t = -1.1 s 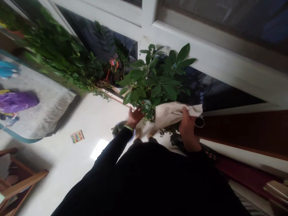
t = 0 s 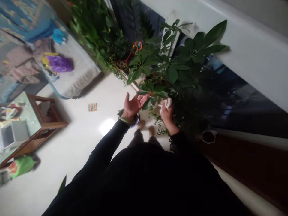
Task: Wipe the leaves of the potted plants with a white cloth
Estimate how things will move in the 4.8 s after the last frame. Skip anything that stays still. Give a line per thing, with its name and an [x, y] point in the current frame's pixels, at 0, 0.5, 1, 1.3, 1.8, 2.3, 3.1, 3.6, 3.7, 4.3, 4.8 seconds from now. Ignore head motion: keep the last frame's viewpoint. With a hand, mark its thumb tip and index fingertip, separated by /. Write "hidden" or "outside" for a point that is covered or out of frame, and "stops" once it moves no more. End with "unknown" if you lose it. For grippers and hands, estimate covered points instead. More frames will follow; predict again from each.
white cloth: [162, 106] [142, 121] [94, 124] [64, 143] [44, 186] outside outside outside outside outside hidden
left hand: [128, 91]/[141, 90] [122, 117]/[128, 115] [75, 132]/[81, 132] [37, 161]/[42, 157] outside/[16, 215] outside outside outside outside outside outside
right hand: [163, 101]/[163, 97] [143, 112]/[141, 113] [82, 128]/[83, 127] [51, 144]/[52, 142] [15, 202]/[28, 193] outside outside outside outside outside outside

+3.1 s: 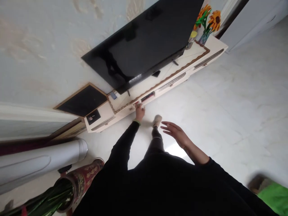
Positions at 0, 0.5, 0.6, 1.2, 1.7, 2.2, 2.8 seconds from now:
white cloth: [139, 104] [138, 86] [138, 86] [138, 86] hidden hidden hidden
left hand: [144, 109]/[144, 106] [169, 75]/[168, 78] [194, 68]/[192, 74] outside unknown
right hand: [165, 123]/[162, 123] [205, 70]/[197, 75] [226, 66]/[216, 69] outside unknown

